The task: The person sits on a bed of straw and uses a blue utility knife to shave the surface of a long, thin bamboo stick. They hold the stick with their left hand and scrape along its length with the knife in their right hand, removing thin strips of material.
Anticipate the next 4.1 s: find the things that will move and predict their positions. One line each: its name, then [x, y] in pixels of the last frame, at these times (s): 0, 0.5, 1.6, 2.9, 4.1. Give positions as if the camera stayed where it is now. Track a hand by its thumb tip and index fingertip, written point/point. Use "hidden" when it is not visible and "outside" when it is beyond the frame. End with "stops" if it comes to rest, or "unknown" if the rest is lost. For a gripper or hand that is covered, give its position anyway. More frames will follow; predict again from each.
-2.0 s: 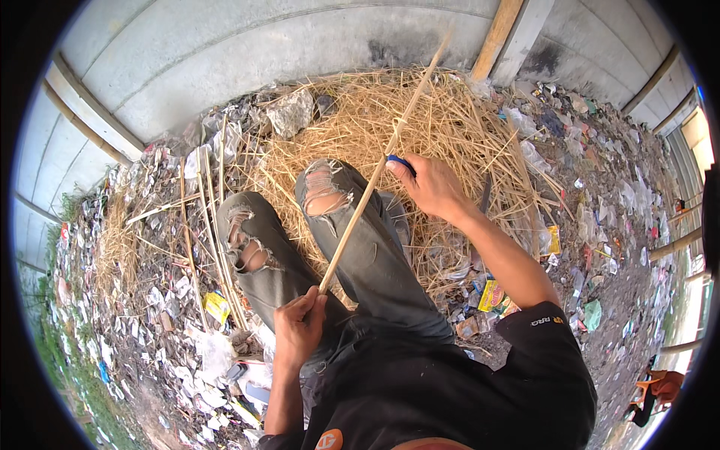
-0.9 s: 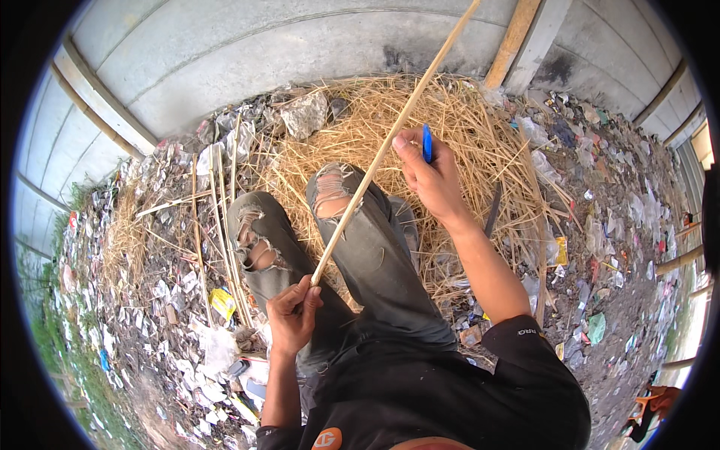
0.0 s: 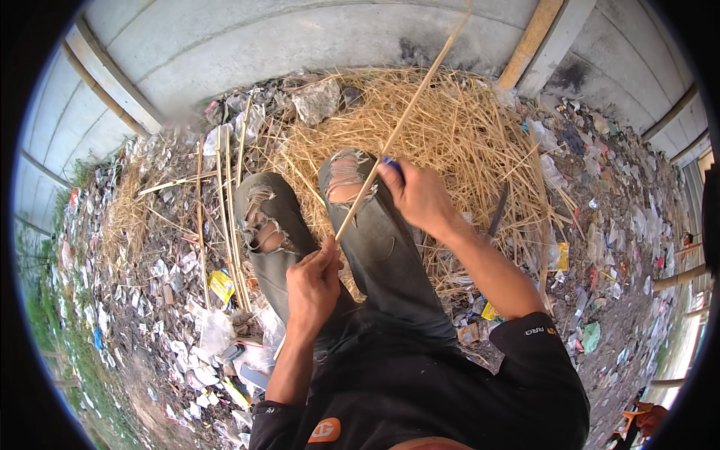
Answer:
long thin bamboo stick: [398, 128] [391, 179] [410, 168] [438, 171] [426, 170]
blue utility knife: [394, 166] [445, 125] [504, 95] [504, 136] [405, 222]
left hand: [335, 258]/[335, 242] [323, 284]/[324, 270] [301, 301]/[302, 285] [321, 300]/[319, 284] [343, 290]/[341, 282]
right hand: [381, 173]/[397, 177] [433, 120]/[439, 142] [478, 88]/[490, 94] [481, 119]/[476, 128] [397, 224]/[406, 228]

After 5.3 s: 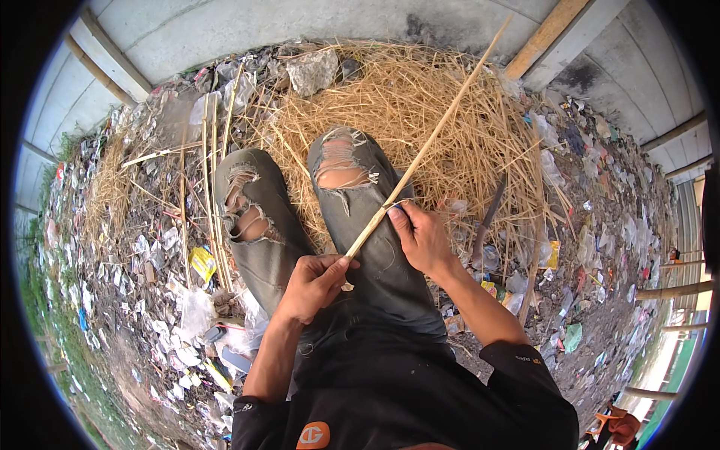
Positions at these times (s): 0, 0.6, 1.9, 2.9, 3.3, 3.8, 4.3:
long thin bamboo stick: [429, 143] [434, 141] [433, 118] [393, 197] [408, 193] [388, 257] [396, 208]
blue utility knife: [399, 208] [417, 220] [448, 211] [457, 197] [397, 233] [506, 162] [392, 246]
left hand: [347, 259]/[356, 270] [343, 259]/[357, 269] [381, 254]/[398, 245] [361, 260]/[358, 244] [375, 249]/[369, 235] [343, 301]/[341, 288] [363, 265]/[361, 263]
right hand: [390, 212]/[394, 214] [408, 197]/[418, 224] [407, 222]/[418, 194] [431, 208]/[445, 182] [392, 238]/[405, 234] [491, 158]/[491, 181] [383, 253]/[407, 257]

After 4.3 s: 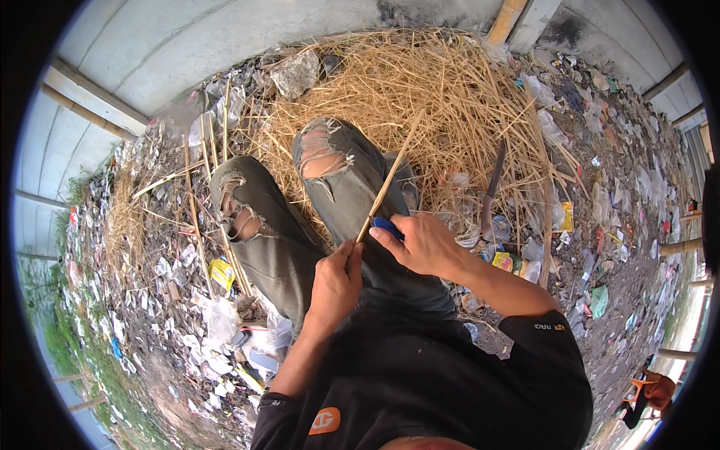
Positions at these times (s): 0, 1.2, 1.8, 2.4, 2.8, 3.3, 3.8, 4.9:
long thin bamboo stick: [384, 189] [377, 195] [382, 201] [370, 226] [382, 201] [378, 219] [358, 239] [381, 214]
blue utility knife: [386, 227] [384, 222] [399, 210] [479, 118] [390, 217] [443, 158] [494, 122] [401, 216]
left hand: [358, 249]/[358, 248] [348, 261]/[344, 249] [352, 260]/[353, 255] [332, 288]/[341, 292] [350, 260]/[356, 267] [337, 277]/[340, 276] [322, 296]/[320, 285] [340, 274]/[341, 256]
right hand: [376, 235]/[404, 236] [373, 229]/[403, 229] [388, 212]/[414, 217] [466, 118]/[478, 143] [380, 225]/[407, 229] [432, 157]/[450, 178] [478, 121]/[486, 148] [393, 218]/[416, 225]

